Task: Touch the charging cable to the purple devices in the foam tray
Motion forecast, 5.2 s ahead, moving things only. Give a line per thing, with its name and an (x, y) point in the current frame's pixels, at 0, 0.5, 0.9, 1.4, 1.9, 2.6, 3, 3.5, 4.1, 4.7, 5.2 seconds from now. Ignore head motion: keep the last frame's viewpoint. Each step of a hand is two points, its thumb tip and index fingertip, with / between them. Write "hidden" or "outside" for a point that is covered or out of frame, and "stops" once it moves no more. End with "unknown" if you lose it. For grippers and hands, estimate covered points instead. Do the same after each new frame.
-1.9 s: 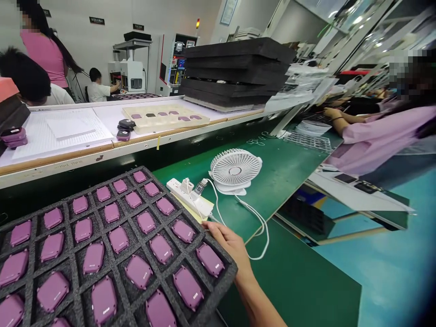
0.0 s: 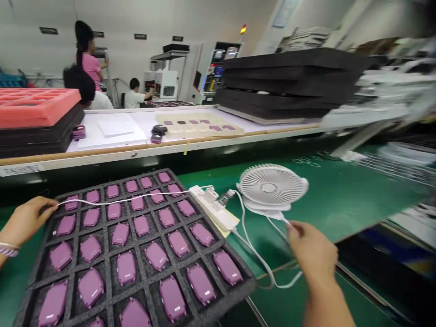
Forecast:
white charging cable: (129, 198) (140, 196) (136, 174) (138, 177) (106, 180) (106, 180) (106, 178) (106, 177) (114, 180) (135, 175) (134, 179)
second white charging cable: (272, 277) (235, 236) (177, 176) (170, 177) (169, 178) (153, 174) (151, 179) (144, 177) (143, 181) (175, 175) (165, 180)
left hand: (60, 203)/(58, 207) (54, 202)/(57, 200) (66, 190)/(69, 191) (77, 187)/(80, 187) (78, 188)/(81, 188) (78, 189)/(82, 189) (77, 188)/(83, 185) (75, 189)/(80, 184) (72, 191)/(77, 189) (75, 206)/(80, 206) (72, 207)/(75, 207)
right hand: (282, 221)/(273, 222) (194, 192)/(194, 193) (176, 177)/(173, 178) (159, 180)/(170, 180) (164, 182)/(163, 175) (147, 178)/(152, 180) (147, 186)/(147, 181) (132, 182)/(138, 182) (142, 184)/(132, 180) (167, 176)/(165, 178) (161, 183)/(163, 181)

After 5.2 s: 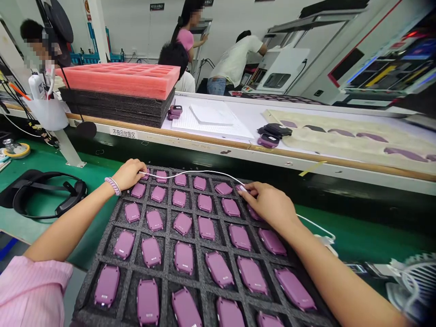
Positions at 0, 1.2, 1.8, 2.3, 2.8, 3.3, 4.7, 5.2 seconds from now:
white charging cable: (201, 172) (200, 171) (192, 172) (188, 172) (200, 166) (266, 198) (240, 175) (244, 174)
left hand: (144, 174)/(146, 175) (153, 164)/(147, 171) (152, 165)/(146, 171) (149, 166)/(146, 170) (163, 181)/(163, 179) (165, 171)/(161, 170) (186, 178)/(185, 178) (185, 175)/(185, 172)
right hand: (241, 190)/(242, 189) (247, 177)/(240, 181) (219, 190)/(221, 186) (224, 176)/(222, 186) (223, 177)/(220, 185) (214, 179)/(206, 178) (203, 174)/(199, 181) (201, 174)/(199, 181)

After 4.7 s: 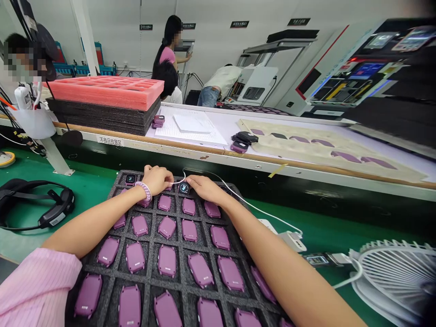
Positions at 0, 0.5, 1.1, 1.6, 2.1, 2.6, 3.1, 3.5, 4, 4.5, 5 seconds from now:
white charging cable: (218, 178) (221, 178) (213, 175) (212, 175) (212, 176) (201, 176) (181, 183) (189, 178) (189, 177) (186, 179) (195, 177)
second white charging cable: hidden hidden (243, 205) (239, 215) (244, 216) (294, 267) (289, 259) (315, 312) (220, 212) (245, 224) (244, 223)
purple smartwatch body: (125, 196) (125, 196) (125, 196) (125, 196) (125, 196) (125, 196) (126, 195) (127, 186) (125, 195) stops
left hand: (171, 182)/(170, 183) (170, 180)/(170, 177) (167, 174)/(167, 182) (168, 174)/(168, 183) (168, 174)/(166, 182) (164, 160)/(163, 159) (126, 201)/(126, 202) (129, 187)/(128, 185) (131, 187)/(129, 194) (132, 181)/(130, 182) (145, 205)/(150, 198)
right hand: (187, 179)/(183, 185) (185, 179)/(183, 185) (239, 203)/(237, 206) (235, 215)/(233, 211) (237, 216)/(236, 211) (235, 201)/(229, 207) (228, 201)/(229, 210) (230, 199)/(228, 202) (214, 214)/(208, 208) (207, 199)/(211, 211) (205, 200)/(207, 208)

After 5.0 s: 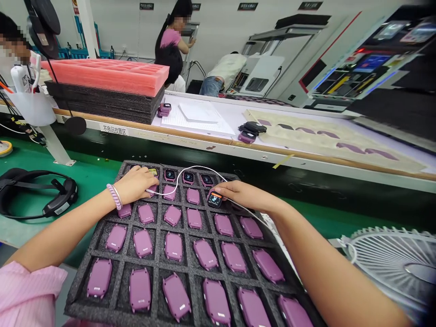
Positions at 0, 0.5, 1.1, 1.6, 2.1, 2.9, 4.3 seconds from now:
white charging cable: (201, 167) (208, 167) (208, 166) (216, 169) (221, 168) (222, 167) (195, 181)
second white charging cable: (249, 212) (195, 198) (236, 212) hidden hidden (263, 233) (326, 290)
left hand: (150, 195)/(154, 188) (155, 179)/(153, 187) (155, 182)/(154, 186) (172, 200)/(176, 197) (169, 178)/(171, 183) (173, 182)/(168, 192) (128, 211)/(127, 205)
right hand: (211, 190)/(211, 198) (193, 201)/(186, 196) (190, 185)/(188, 193) (192, 187)/(193, 197) (193, 185)/(188, 189) (258, 233)/(244, 225) (251, 212)/(245, 223)

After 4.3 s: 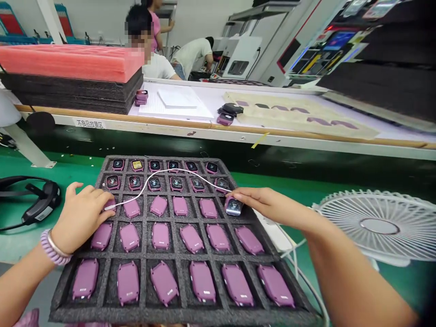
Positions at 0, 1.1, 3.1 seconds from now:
white charging cable: (177, 170) (171, 170) (168, 164)
left hand: (112, 209)/(111, 203) (111, 196)/(111, 204) (135, 201)/(137, 206)

